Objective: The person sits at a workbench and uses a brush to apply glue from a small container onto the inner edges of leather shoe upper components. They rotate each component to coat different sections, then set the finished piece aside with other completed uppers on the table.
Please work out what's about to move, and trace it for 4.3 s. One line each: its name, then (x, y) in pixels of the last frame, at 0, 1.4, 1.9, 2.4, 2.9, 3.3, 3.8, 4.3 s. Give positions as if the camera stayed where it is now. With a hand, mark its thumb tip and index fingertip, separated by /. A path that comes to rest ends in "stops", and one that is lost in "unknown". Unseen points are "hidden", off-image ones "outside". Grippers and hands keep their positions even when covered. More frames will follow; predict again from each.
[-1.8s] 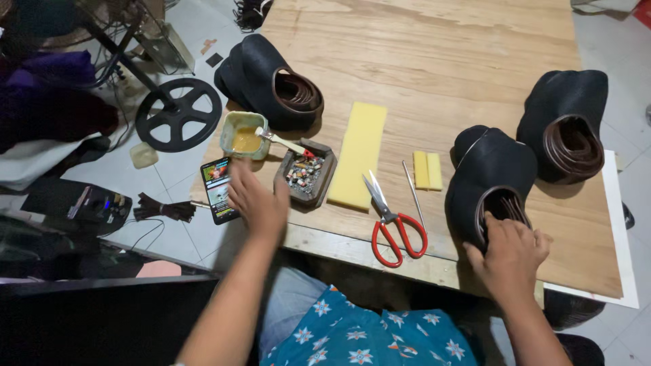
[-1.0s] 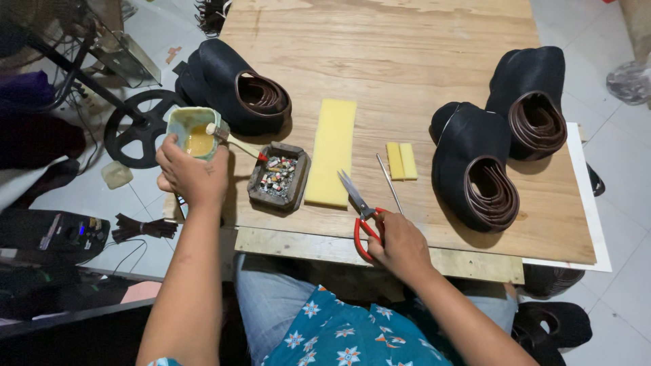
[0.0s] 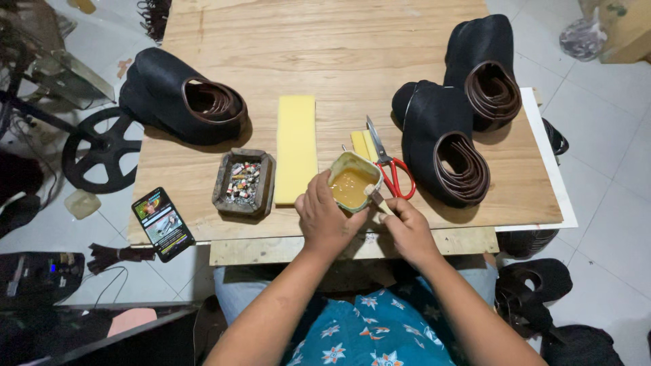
small square glue container: (353, 183) (337, 190) stops
glue brush with red-tipped handle: (384, 204) (544, 213) (394, 241) (367, 224) (356, 245) (360, 249) (374, 235) (373, 209)
black leather shoe upper with brown lining: (441, 140) (410, 179) (289, 277) (297, 272) (314, 270) (315, 270) (312, 284) (298, 279)
left hand: (365, 208)/(327, 171) (350, 234)/(355, 225) (339, 265)/(347, 243) (327, 329)/(338, 302) (332, 245)/(340, 244) (336, 243)/(341, 250) (332, 253)/(334, 274) (325, 254)/(326, 269)
right hand: (381, 216)/(378, 211) (500, 214)/(496, 204) (373, 259)/(369, 236) (345, 242)/(357, 219) (338, 268)/(351, 234) (351, 259)/(351, 244) (364, 244)/(368, 243) (366, 218)/(368, 207)

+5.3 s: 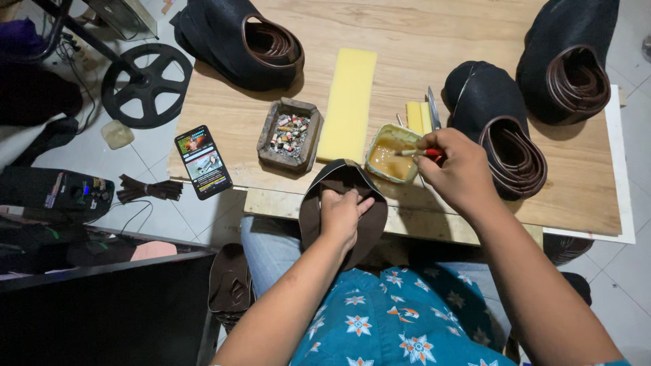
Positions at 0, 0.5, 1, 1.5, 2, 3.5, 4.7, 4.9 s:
glue brush with red-tipped handle: (418, 153) (433, 141) (437, 183) (371, 190) (371, 189) (416, 154) (356, 187) (354, 191)
left hand: (357, 187)/(355, 192) (360, 185)/(361, 196) (356, 186)/(357, 196) (357, 188)/(359, 205) (349, 189)/(358, 191) (331, 187)/(336, 193) (340, 190)/(340, 194) (341, 197)/(346, 194)
right hand: (419, 159)/(424, 146) (437, 156)/(441, 140) (439, 180)/(439, 171) (373, 202)/(369, 188) (369, 197)/(367, 184) (413, 159)/(417, 151) (358, 195)/(356, 183) (359, 203)/(355, 190)

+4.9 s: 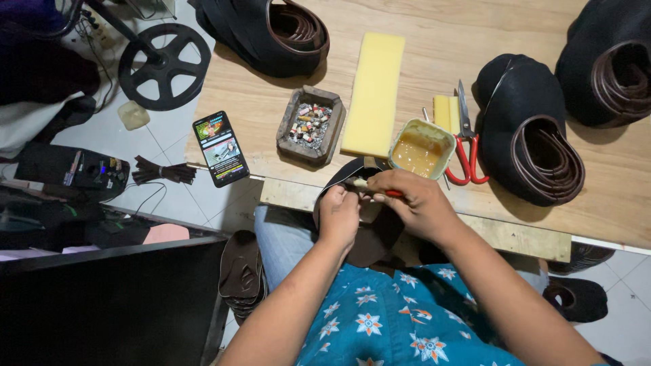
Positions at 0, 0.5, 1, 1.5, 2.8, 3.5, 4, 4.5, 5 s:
glue brush with red-tipped handle: (374, 187) (381, 187) (377, 190) (383, 185) (399, 203) (451, 193) (414, 177) (411, 163) (385, 208)
black leather shoe upper with brown lining: (359, 211) (361, 211) (360, 212) (361, 211) (358, 216) (358, 220) (370, 225) (345, 211) (347, 211)
left hand: (357, 192)/(362, 188) (355, 189)/(358, 190) (357, 192)/(363, 189) (357, 193)/(363, 186) (345, 191)/(349, 189) (353, 196)/(353, 199) (334, 159)/(330, 136) (330, 160)/(329, 151) (356, 219)/(340, 178)
right hand: (378, 200)/(376, 186) (395, 202)/(388, 191) (385, 203)/(382, 191) (393, 194)/(392, 186) (405, 207)/(407, 200) (373, 189)/(378, 177) (382, 181)/(384, 165) (382, 171)/(376, 152) (376, 215)/(365, 188)

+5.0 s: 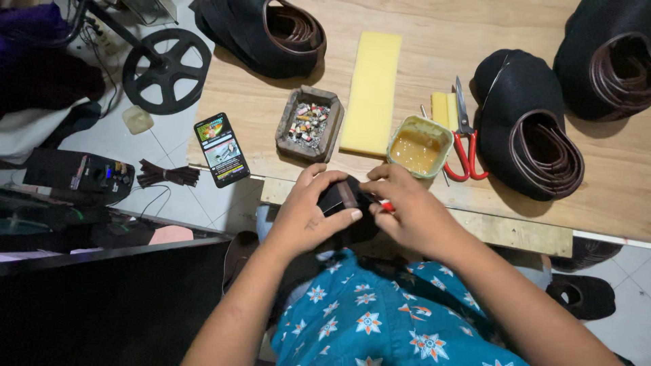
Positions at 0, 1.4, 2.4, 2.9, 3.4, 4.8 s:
glue brush with red-tipped handle: (384, 205) (417, 199) (389, 228) (393, 232) (430, 151) (392, 233)
black leather shoe upper with brown lining: (346, 208) (364, 227) (354, 225) (354, 225) (368, 234) (367, 231)
left hand: (355, 217)/(339, 176) (324, 184)/(335, 189) (327, 187)/(338, 192) (328, 185)/(341, 197) (321, 184)/(340, 187) (322, 203)/(348, 186)
right hand: (375, 212)/(364, 186) (416, 211)/(411, 196) (383, 240)/(384, 226) (388, 248)/(381, 228) (420, 153)/(431, 144) (422, 237)/(413, 227)

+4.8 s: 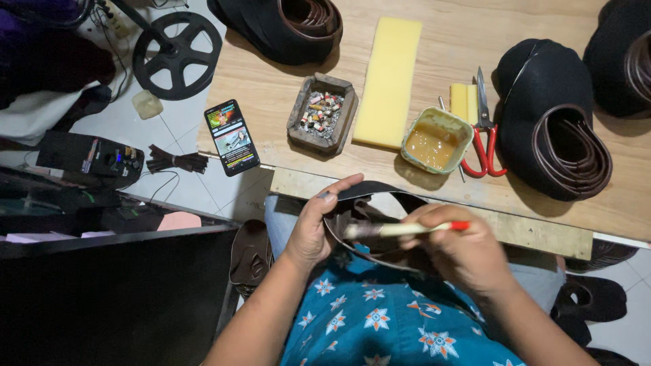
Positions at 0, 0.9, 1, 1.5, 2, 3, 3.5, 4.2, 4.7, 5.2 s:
glue brush with red-tipped handle: (405, 229) (411, 194) (390, 200) (384, 225) (390, 210) (446, 152) (447, 184) (413, 185) (417, 182) (411, 196)
black leather shoe upper with brown lining: (378, 226) (383, 205) (384, 215) (385, 231) (384, 220) (390, 228) (395, 217) (388, 215) (389, 219) (395, 217)
left hand: (333, 196)/(360, 178) (328, 175)/(356, 168) (330, 176)/(362, 169) (335, 184)/(363, 173) (339, 191)/(364, 179) (337, 188)/(353, 184) (334, 182)/(353, 176) (340, 189)/(356, 174) (345, 195)/(357, 178) (351, 197)/(361, 178)
right hand: (436, 234)/(427, 224) (425, 204)/(419, 190) (401, 213)/(397, 198) (392, 230)/(385, 219) (406, 206)/(396, 203) (439, 155)/(448, 147) (470, 179)/(458, 176) (443, 195)/(425, 190) (451, 194)/(433, 186) (433, 196)/(419, 190)

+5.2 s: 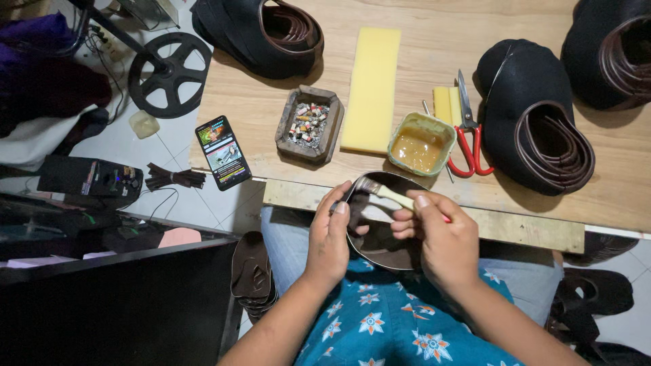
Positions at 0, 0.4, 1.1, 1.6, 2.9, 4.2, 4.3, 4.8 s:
glue brush with red-tipped handle: (401, 199) (382, 210) (363, 230) (392, 247) (543, 193) (591, 203) (556, 200) outside
black leather shoe upper with brown lining: (387, 222) (377, 225) (386, 235) (385, 234) (346, 32) outside stops
black leather shoe upper with brown lining: (534, 115) (534, 115) (534, 115) (534, 115) (534, 115) (534, 115) (534, 115) (537, 149)
left hand: (341, 204)/(352, 185) (325, 194)/(348, 183) (327, 195)/(355, 182) (330, 196)/(353, 185) (322, 59)/(332, 57) (362, 224)/(367, 223) (367, 226)/(372, 226) (380, 226)/(390, 229)
right hand: (422, 198)/(409, 193) (394, 223)/(392, 209) (385, 248)/(376, 233) (427, 268)/(419, 251) (586, 228)/(577, 215) (563, 206)/(571, 201) (544, 207)/(556, 200) (581, 241)/(589, 226)

